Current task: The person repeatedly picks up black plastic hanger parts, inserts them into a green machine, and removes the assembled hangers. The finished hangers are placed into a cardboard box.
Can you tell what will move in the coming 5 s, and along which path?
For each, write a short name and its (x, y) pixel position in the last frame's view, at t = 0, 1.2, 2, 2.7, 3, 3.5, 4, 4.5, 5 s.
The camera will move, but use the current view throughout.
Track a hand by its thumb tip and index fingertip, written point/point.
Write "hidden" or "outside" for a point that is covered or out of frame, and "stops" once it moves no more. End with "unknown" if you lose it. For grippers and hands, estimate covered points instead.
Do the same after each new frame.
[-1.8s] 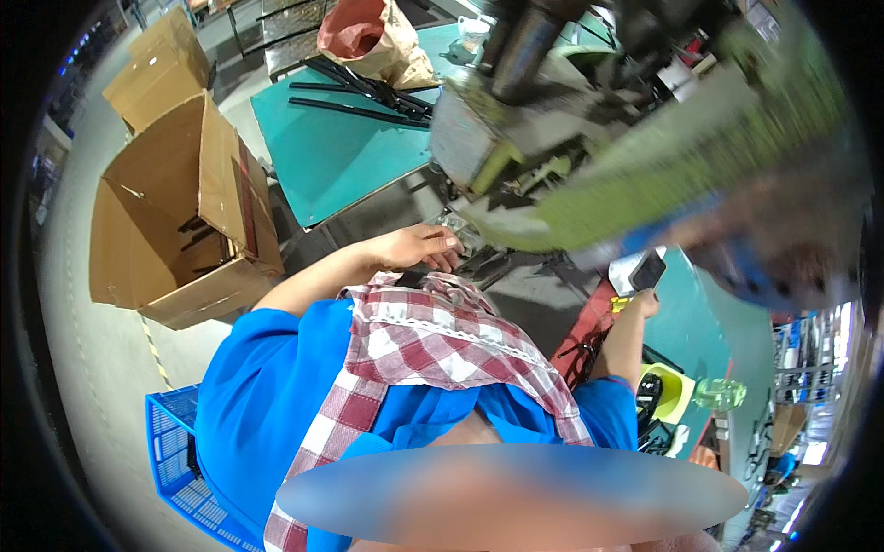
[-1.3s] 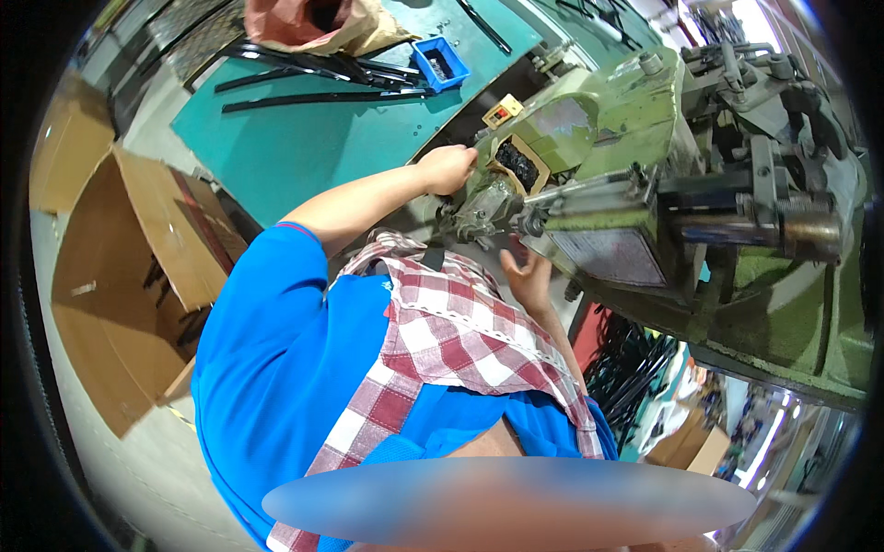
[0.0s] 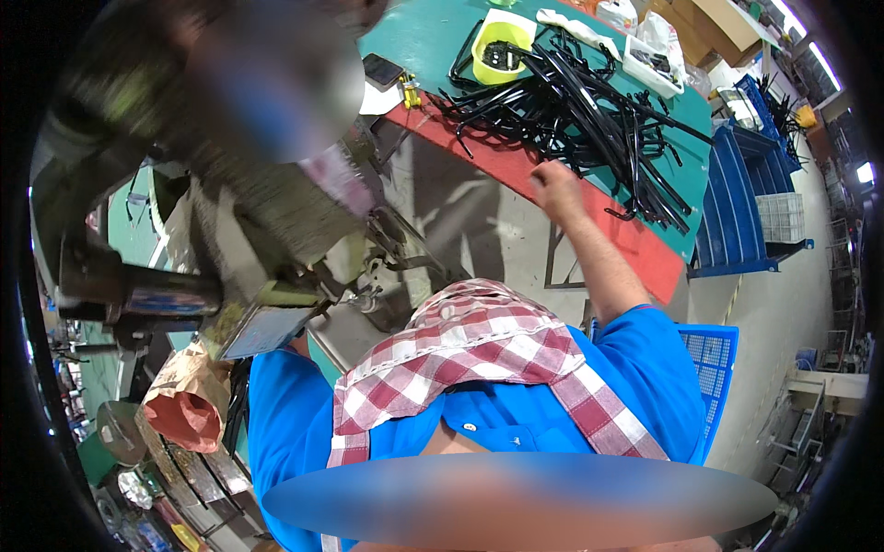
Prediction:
black bent frame with crossbar: hidden (647, 109) (639, 150) (610, 176) (638, 150) (695, 183) (582, 260) (487, 270) (426, 274)
left hand: (278, 248)/(278, 245) (331, 297)/(328, 298) (403, 304)/(403, 314) (455, 286)/(455, 290) (462, 275)/(461, 280) (473, 275)/(469, 276) (504, 340)/(503, 335) (460, 298)/(469, 289) (384, 274)/(388, 274)
right hand: (533, 179)/(535, 174) (643, 124)/(652, 112) (643, 139)/(645, 123) (636, 147)/(639, 141) (673, 119)/(681, 120) (745, 146)/(750, 144) (606, 218)/(617, 224) (490, 258)/(483, 258) (413, 274)/(410, 268)

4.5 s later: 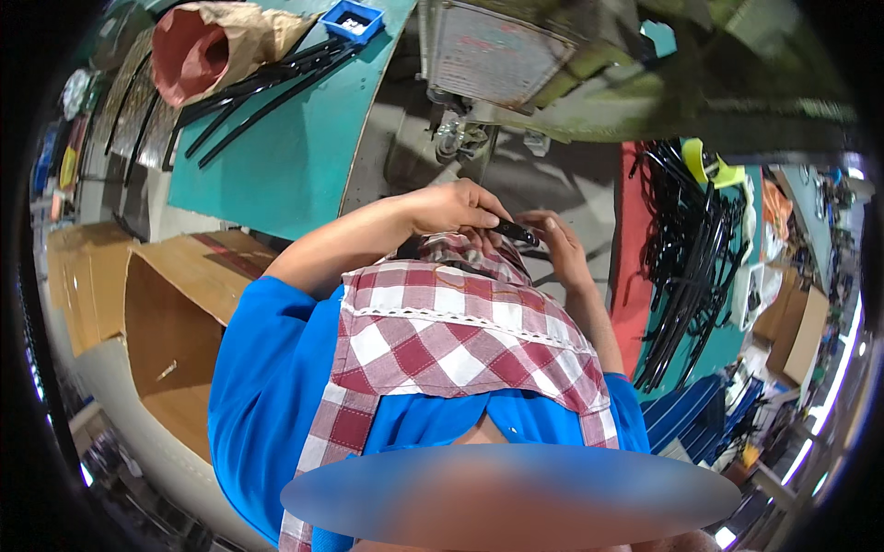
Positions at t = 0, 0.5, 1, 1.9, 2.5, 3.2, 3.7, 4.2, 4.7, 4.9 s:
black bent frame with crossbar: (519, 233) (481, 179) (519, 186) (521, 182) (506, 177) (506, 177) (506, 177) (518, 149) (496, 175) (494, 175)
curved black tube: (268, 108) (268, 108) (268, 108) (320, 146) (419, 196) (428, 239) (425, 273) (439, 299) (446, 307) (449, 314)
left hand: (498, 223)/(507, 227) (469, 138)/(469, 142) (509, 154)/(509, 153) (327, 154)/(327, 133) (426, 209)/(440, 186) (463, 258)/(455, 246) (459, 282)/(453, 271) (473, 302)/(466, 297) (477, 310)/(471, 305) (477, 317)/(472, 315)
right hand: (537, 230)/(529, 223) (485, 166)/(486, 159) (526, 175)/(524, 173) (551, 188)/(548, 184) (561, 202)/(593, 165) (553, 272)/(568, 261) (554, 256)/(563, 243) (543, 129)/(541, 124) (528, 145)/(529, 144) (530, 146)/(527, 141)

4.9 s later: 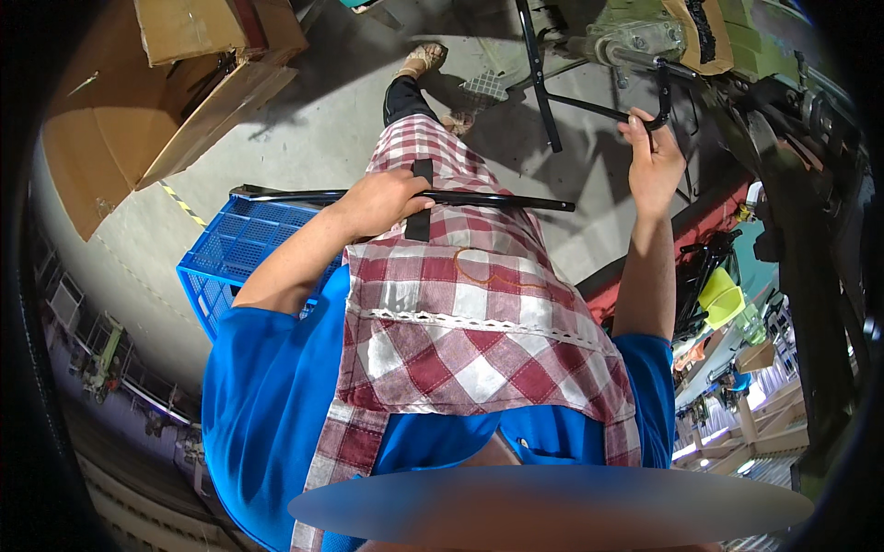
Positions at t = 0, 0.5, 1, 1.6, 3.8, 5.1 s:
black bent frame with crossbar: (587, 106) (608, 88) (608, 88) (608, 88) hidden (584, 128)
curved black tube: (412, 196) (406, 171) (571, 55) (679, 62) (590, 69) (601, 103)
left hand: (428, 204)/(422, 194) (430, 179)/(426, 164) (508, 70)/(517, 39) (608, 78)/(602, 58) (653, 52)/(648, 50) (610, 135)/(606, 115)
right hand: (636, 120)/(635, 111) (587, 142)/(600, 129) (603, 180)/(632, 162) (622, 177)/(651, 170) (576, 149)/(595, 136) (595, 171)/(621, 162)

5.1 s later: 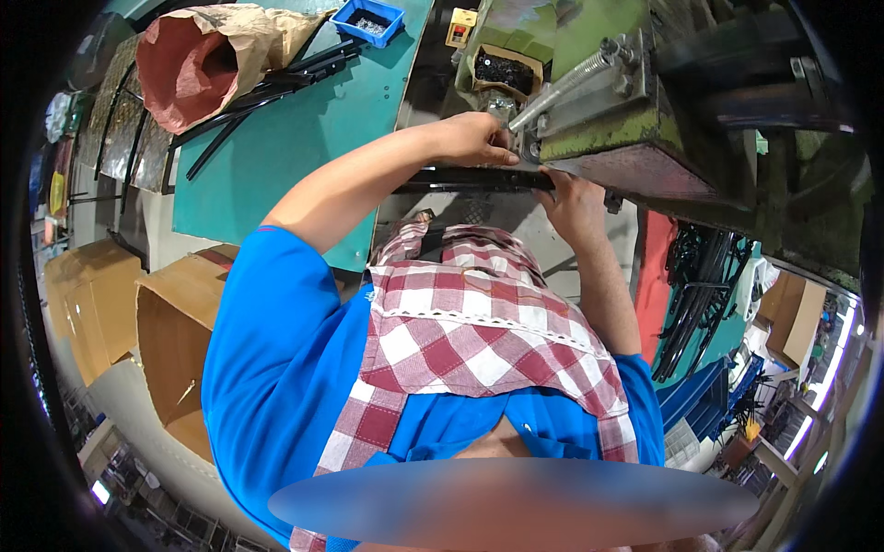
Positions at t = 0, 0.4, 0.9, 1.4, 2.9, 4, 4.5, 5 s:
black bent frame with crossbar: (477, 189) (490, 165) (482, 186) hidden hidden (542, 247) (460, 271) (437, 257)
curved black tube: (449, 178) (415, 147) (420, 159) (430, 150) (458, 190) (529, 301) (430, 342) (450, 340)
left hand: (516, 163)/(506, 150) (511, 151)/(500, 138) (507, 160)/(491, 150) (525, 171)/(506, 158) (505, 200)/(495, 206) (520, 335)/(512, 320) (464, 363)/(448, 354) (467, 363)/(459, 353)
right hand: (540, 191)/(545, 166) (516, 158)/(519, 136) (509, 168)/(516, 146) (529, 174)/(529, 153) (559, 192)/(560, 170) (582, 303)/(587, 296) (534, 302)/(538, 285) (493, 231)/(483, 203)

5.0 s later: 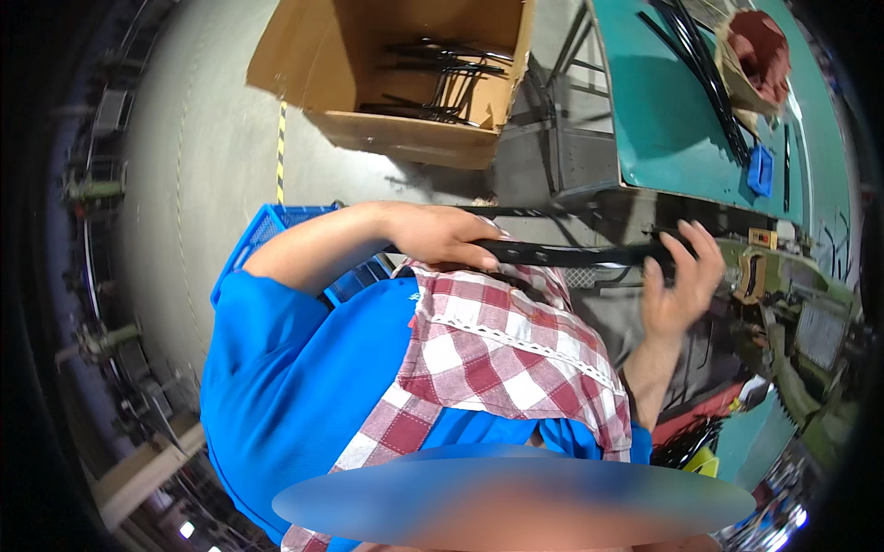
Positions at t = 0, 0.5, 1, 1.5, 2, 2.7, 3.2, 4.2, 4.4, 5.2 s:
black bent frame with crossbar: (559, 221) (394, 120) (385, 64) (460, 98) (460, 98) (460, 98) hidden hidden hidden hidden
curved black tube: (490, 251) (394, 156) (412, 111) (445, 138) (445, 138) (445, 138) hidden hidden hidden hidden
large open cardboard box: (407, 69) (407, 69) (407, 69) (407, 69) (412, 46) outside stops
black bent frame with crossbar: hidden hidden hidden hidden hidden hidden (664, 486) outside outside (685, 311)
left hand: (498, 268)/(495, 260) (406, 145)/(399, 158) (414, 109)/(406, 101) (395, 202)/(389, 181) (433, 182)/(433, 163) (511, 197)/(515, 186) (610, 193)/(622, 188) (738, 175)/(743, 173) (737, 174)/(742, 173) (709, 163)/(714, 161)
right hand: (648, 256)/(671, 238) (572, 136)/(578, 121) (571, 128)/(578, 112) (612, 146)/(614, 131) (625, 92)/(634, 80) (641, 297)/(651, 289) (654, 475)/(656, 487) outside outside (670, 384)/(683, 390)

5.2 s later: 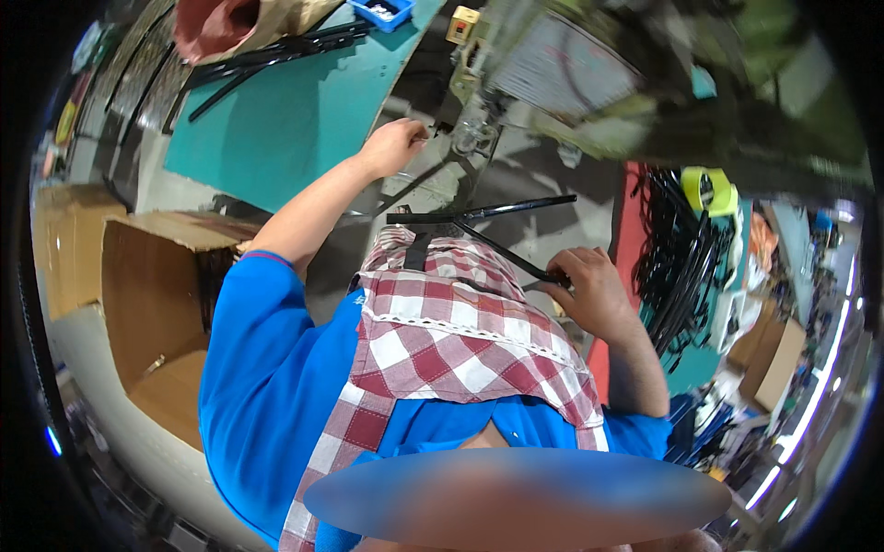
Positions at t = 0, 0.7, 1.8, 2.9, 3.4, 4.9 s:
black bent frame with crossbar: (500, 250) (542, 251) (545, 216) (520, 176) (537, 207) (542, 220)
left hand: (423, 143)/(424, 136) (514, 90)/(515, 93) (502, 131)/(500, 119) (514, 146)/(508, 147) (546, 175)/(543, 174) (532, 176)/(526, 164)
right hand: (548, 288)/(561, 278) (623, 289)/(621, 274) (583, 204)/(589, 196) (528, 169)/(531, 159) (553, 198)/(555, 187) (566, 212)/(571, 203)

